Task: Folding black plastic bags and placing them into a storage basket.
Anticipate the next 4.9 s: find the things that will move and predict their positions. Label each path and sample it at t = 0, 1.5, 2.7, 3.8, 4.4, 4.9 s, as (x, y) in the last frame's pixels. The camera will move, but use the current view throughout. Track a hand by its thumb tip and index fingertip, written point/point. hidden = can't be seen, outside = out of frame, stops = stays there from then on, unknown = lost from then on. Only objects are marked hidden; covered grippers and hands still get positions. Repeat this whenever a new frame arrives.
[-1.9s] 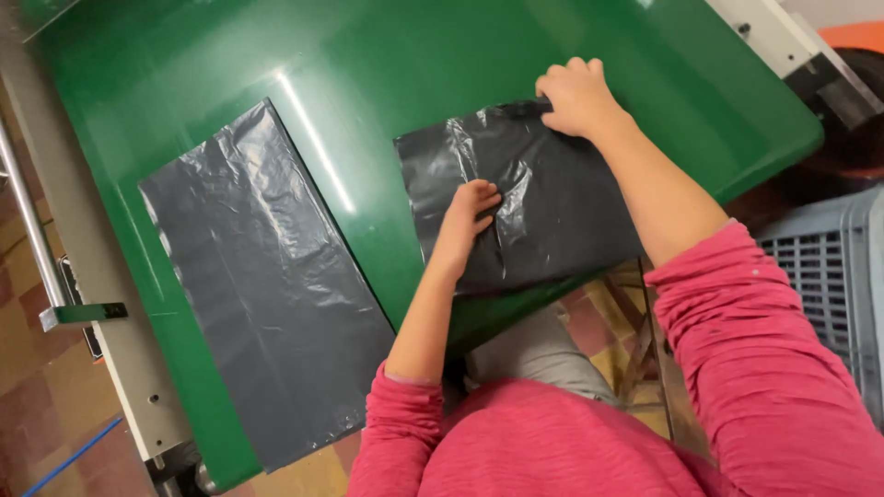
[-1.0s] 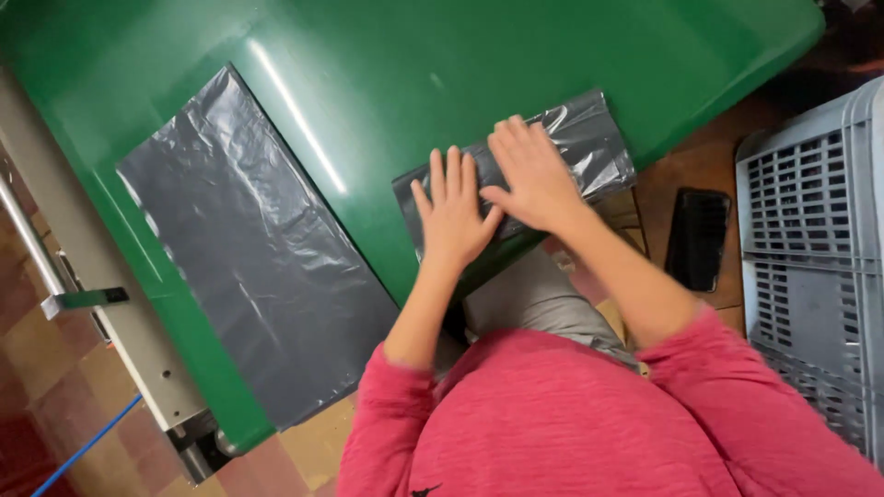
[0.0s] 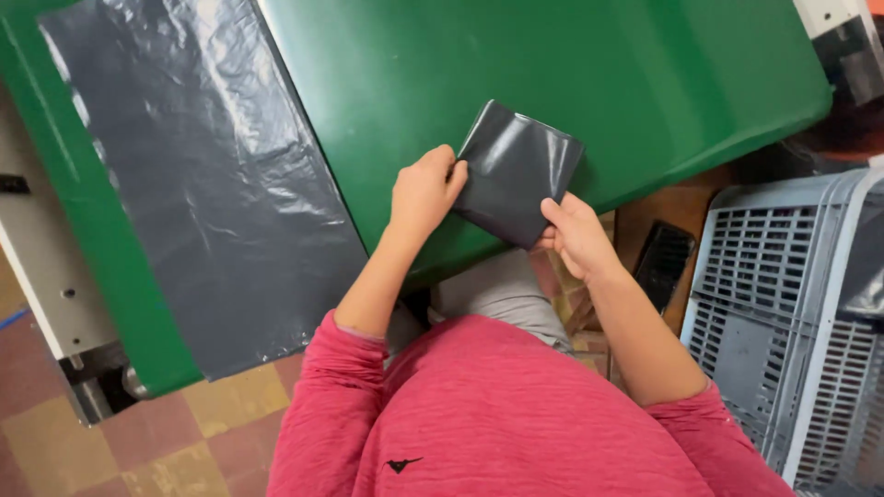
black plastic bag: (515, 173) (497, 178) (497, 178) (497, 178) (497, 178) (558, 126)
black plastic bag: (207, 173) (195, 229) (287, 192) (254, 192) (314, 166) (549, 130)
left hand: (467, 164)/(451, 169) (198, 374)/(191, 361) (170, 163)/(148, 156) (248, 264)/(243, 265) (264, 158)/(242, 165) (502, 112)/(476, 110)
right hand: (547, 202)/(534, 194) (355, 311)/(335, 310) (296, 125)/(286, 95) (273, 270)/(244, 251) (343, 180)/(345, 180) (577, 131)/(632, 102)

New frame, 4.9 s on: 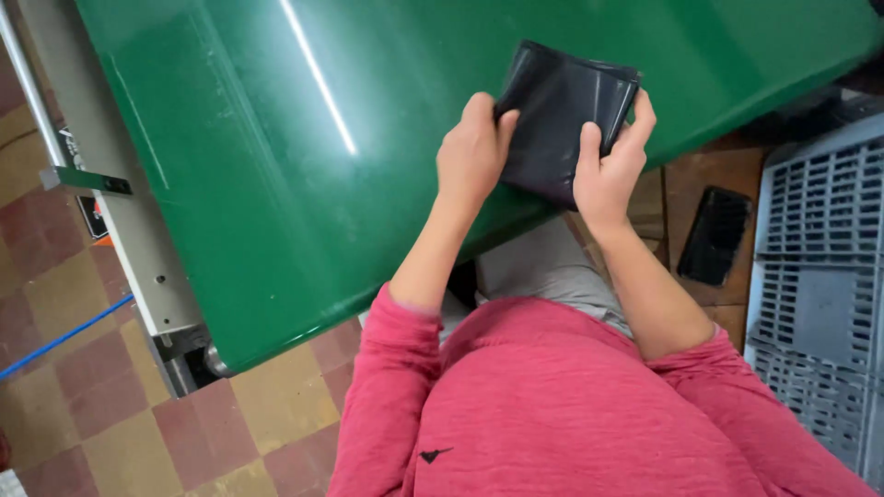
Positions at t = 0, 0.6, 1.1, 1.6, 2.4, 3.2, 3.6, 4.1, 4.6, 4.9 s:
black plastic bag: (569, 121) (585, 161) outside outside hidden hidden hidden hidden hidden hidden
black plastic bag: (561, 127) (591, 160) outside outside hidden hidden hidden hidden hidden hidden
black plastic bag: hidden hidden hidden outside (606, 122) (561, 110) (556, 112) (563, 120) (572, 142) (570, 154)
left hand: (512, 116)/(488, 118) (560, 141)/(554, 124) (617, 254)/(613, 236) (587, 255)/(582, 238) (622, 258)/(636, 244) (471, 91)/(458, 90) (506, 99)/(488, 87) (439, 117)/(480, 118) (515, 207)/(506, 201) (522, 115)/(532, 161)
right hand: (589, 123)/(640, 88) (612, 151)/(675, 62) outside outside (680, 247)/(679, 226) (637, 41)/(657, 5) (585, 41)/(587, 12) (651, 127)/(640, 117) (555, 214)/(537, 173) (570, 221)/(562, 223)

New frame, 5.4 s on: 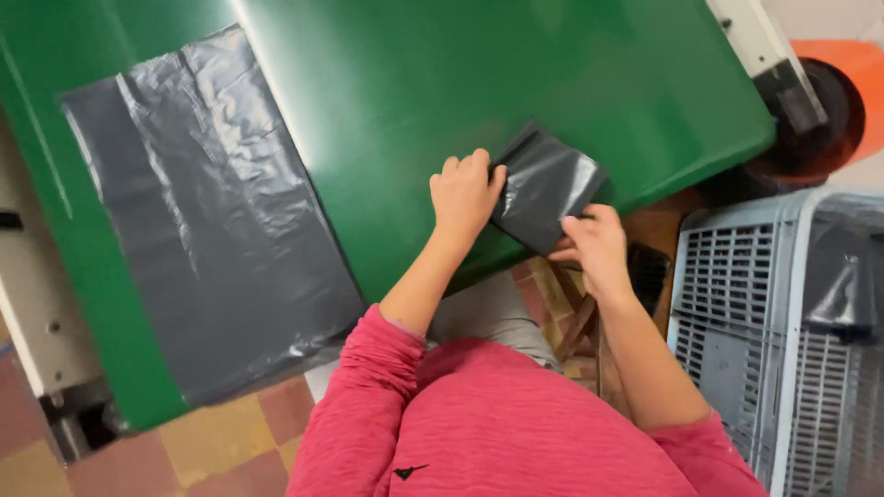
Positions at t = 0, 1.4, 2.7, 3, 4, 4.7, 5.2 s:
black plastic bag: (544, 189) (484, 179) (484, 179) (484, 179) (582, 155) (568, 191) outside
black plastic bag: (210, 221) (261, 223) (245, 234) (271, 236) (519, 183) (555, 186) outside
left hand: (502, 170)/(480, 166) (125, 242)/(128, 231) (170, 305)/(122, 278) (228, 327)/(217, 323) (476, 171)/(454, 158) (549, 162)/(544, 145) (525, 244)/(526, 221)
right hand: (571, 218)/(580, 206) (317, 134)/(306, 143) (318, 235)/(297, 229) (265, 320)/(223, 296) (536, 202)/(582, 178) (571, 179)/(624, 105) outside

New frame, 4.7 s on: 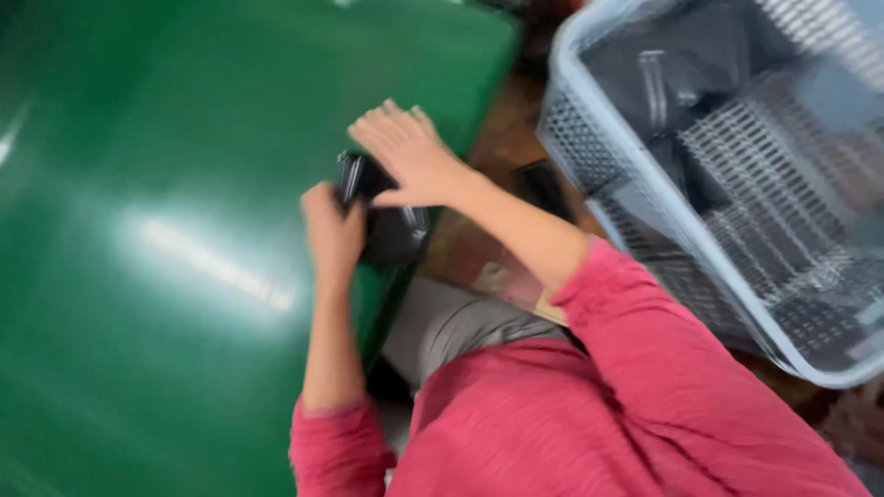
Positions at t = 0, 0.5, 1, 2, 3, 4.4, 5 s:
black plastic bag: (387, 211) outside (753, 147) hidden hidden hidden hidden
black plastic bag: (384, 210) outside (752, 146) hidden hidden hidden hidden
black plastic bag: hidden hidden hidden (177, 77) (355, 210) (330, 208) (352, 180)
left hand: (356, 202)/(340, 194) (375, 289)/(355, 275) (359, 319)/(344, 319) (435, 333)/(416, 323) (384, 323)/(367, 312) (232, 274)/(285, 230) (348, 193)/(305, 164)
right hand: (377, 203)/(352, 126) outside (779, 166)/(799, 172) (494, 200)/(486, 193) (514, 157)/(500, 117) (334, 139)/(320, 138) (322, 204)/(295, 170)

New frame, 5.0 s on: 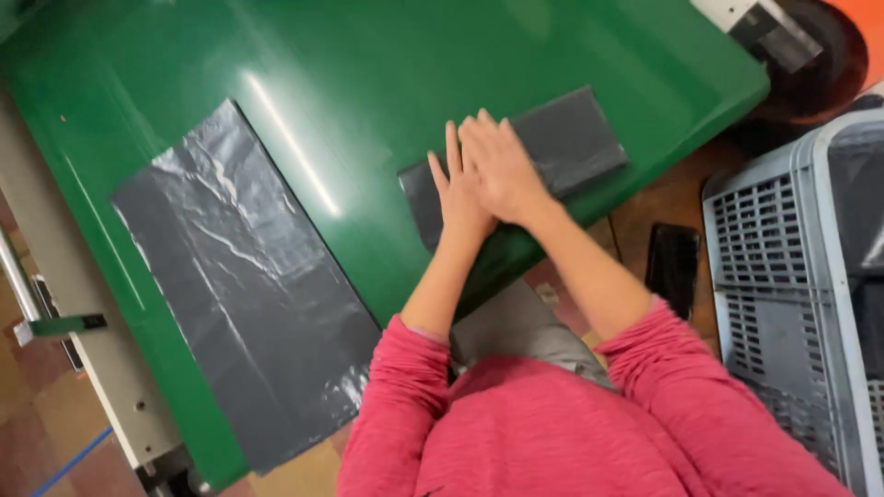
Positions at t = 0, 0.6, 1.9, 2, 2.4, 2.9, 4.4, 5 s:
black plastic bag: (518, 166) (548, 173) (460, 272) stops
black plastic bag: (249, 283) (249, 283) (260, 307) (264, 304) (259, 329) (300, 289) (324, 302) (385, 265)
left hand: (499, 174)/(483, 128) (527, 234)/(518, 241) (264, 433)/(204, 416) (228, 430)/(203, 414) outside (172, 300)/(161, 296) (278, 381)/(284, 375) (334, 264)/(312, 270)
right hand: (475, 171)/(472, 128) (529, 259)/(513, 231) (346, 369)/(311, 366) (348, 373)/(315, 372) (435, 397)/(396, 399) (267, 222)/(262, 211) (321, 396)/(299, 391) (405, 285)/(393, 273)

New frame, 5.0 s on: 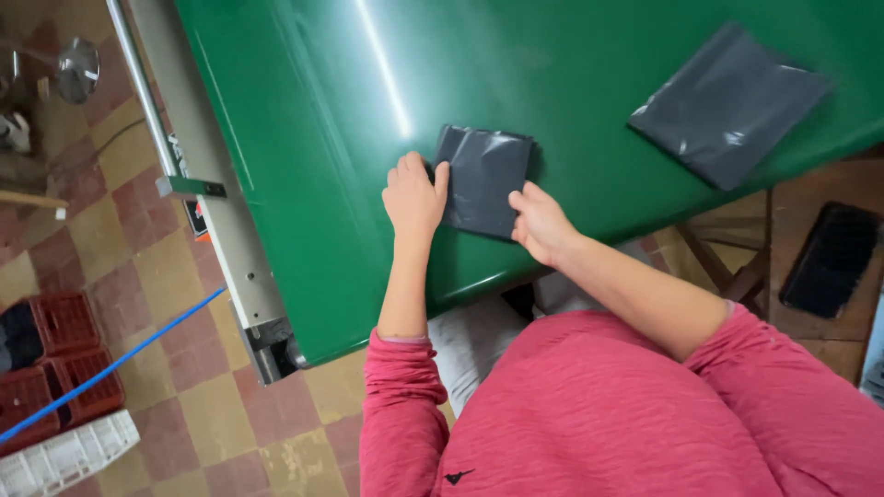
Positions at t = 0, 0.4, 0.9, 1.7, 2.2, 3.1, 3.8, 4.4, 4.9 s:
black plastic bag: (729, 106) (729, 106) (710, 93) outside outside hidden hidden hidden hidden
black plastic bag: (483, 181) (674, 114) (747, 73) outside outside hidden hidden hidden hidden
black plastic bag: hidden hidden hidden hidden hidden (749, 2) (736, 96) (686, 97) (690, 105)
left hand: (445, 163)/(422, 168) (607, 112)/(593, 101) (719, 50)/(686, 32) outside (706, 211)/(706, 190) (721, 198)/(747, 144) (626, 119)/(632, 106) (591, 66)/(567, 59) (549, 98)/(603, 90)
right hand: (510, 196)/(497, 184) (701, 127)/(762, 87) (778, 75)/(850, 33) outside outside outside outside (720, 12)/outside (764, 24)/(764, 12)

